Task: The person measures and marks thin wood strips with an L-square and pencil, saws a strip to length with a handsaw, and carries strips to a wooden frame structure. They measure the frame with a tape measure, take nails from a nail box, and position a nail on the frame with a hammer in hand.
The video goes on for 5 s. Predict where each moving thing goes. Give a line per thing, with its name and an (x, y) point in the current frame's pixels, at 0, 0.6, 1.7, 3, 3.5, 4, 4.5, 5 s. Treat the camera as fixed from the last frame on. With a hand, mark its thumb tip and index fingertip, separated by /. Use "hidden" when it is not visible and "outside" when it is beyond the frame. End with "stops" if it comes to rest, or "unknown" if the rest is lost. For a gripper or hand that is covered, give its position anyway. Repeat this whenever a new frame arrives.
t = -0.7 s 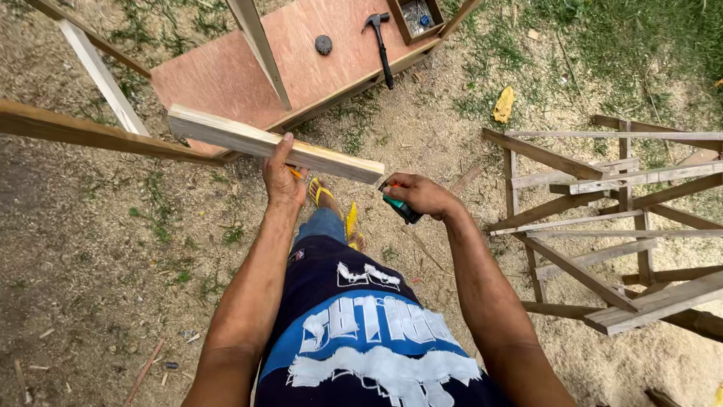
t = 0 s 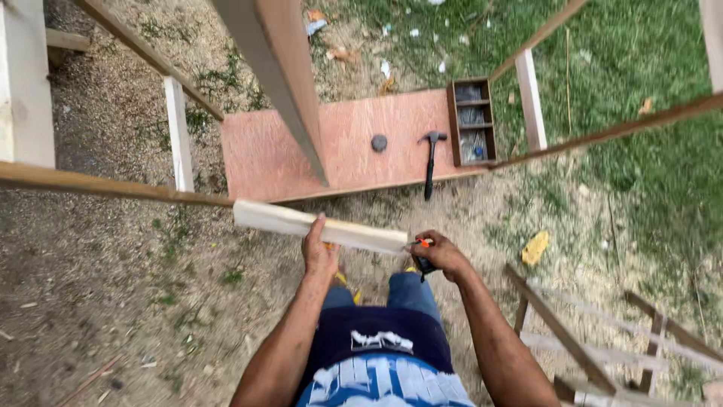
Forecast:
short pale wood strip: (321, 228) (356, 195) (365, 176) (358, 174) stops
orange and black tape measure: (424, 258) (412, 160) (401, 149) stops
orange pencil: (329, 245) hidden (363, 179) (402, 163) (416, 149) (399, 160) (401, 173) (355, 182)
black claw hammer: (430, 162) (430, 162) (433, 161) (439, 168) (439, 168) (439, 168) (436, 177) (433, 147)
a few steel nails: hidden hidden hidden (463, 115) (431, 139) (405, 151) (399, 157) (349, 162)
left hand: (321, 218)/(321, 216) (348, 191)/(347, 189) (356, 172)/(357, 177) (410, 162)/(410, 165) (429, 150)/(426, 149) (403, 155)/(406, 148) (395, 166)/(399, 156) (347, 163)/(348, 155)
right hand: (411, 248)/(417, 241) (398, 158)/(416, 148) (430, 166)/(433, 157) (462, 115)/(462, 117) (431, 145)/(430, 145) (414, 161)/(416, 160) (421, 148)/(424, 146) (428, 153)/(437, 155)

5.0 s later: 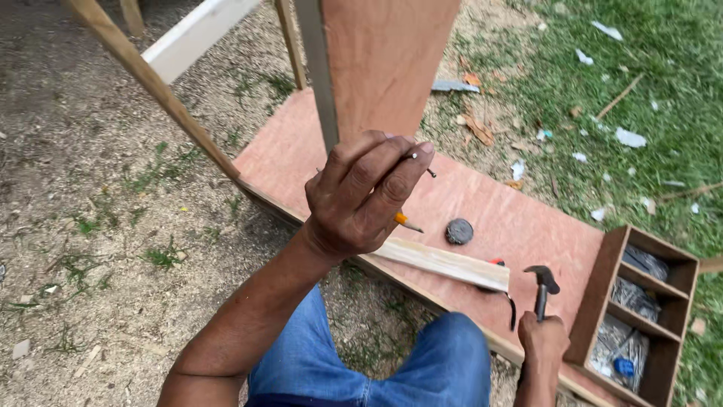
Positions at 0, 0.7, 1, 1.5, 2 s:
orange pencil: (400, 218) hidden outside outside outside
black claw hammer: (540, 310) (643, 53) (612, 87) (531, 122) (515, 147)
a few steel nails: (419, 163) hidden outside outside outside
right hand: (530, 312)/(540, 324) outside/(566, 102) outside/(508, 140) (595, 111)/(434, 173) (586, 140)/(436, 192)

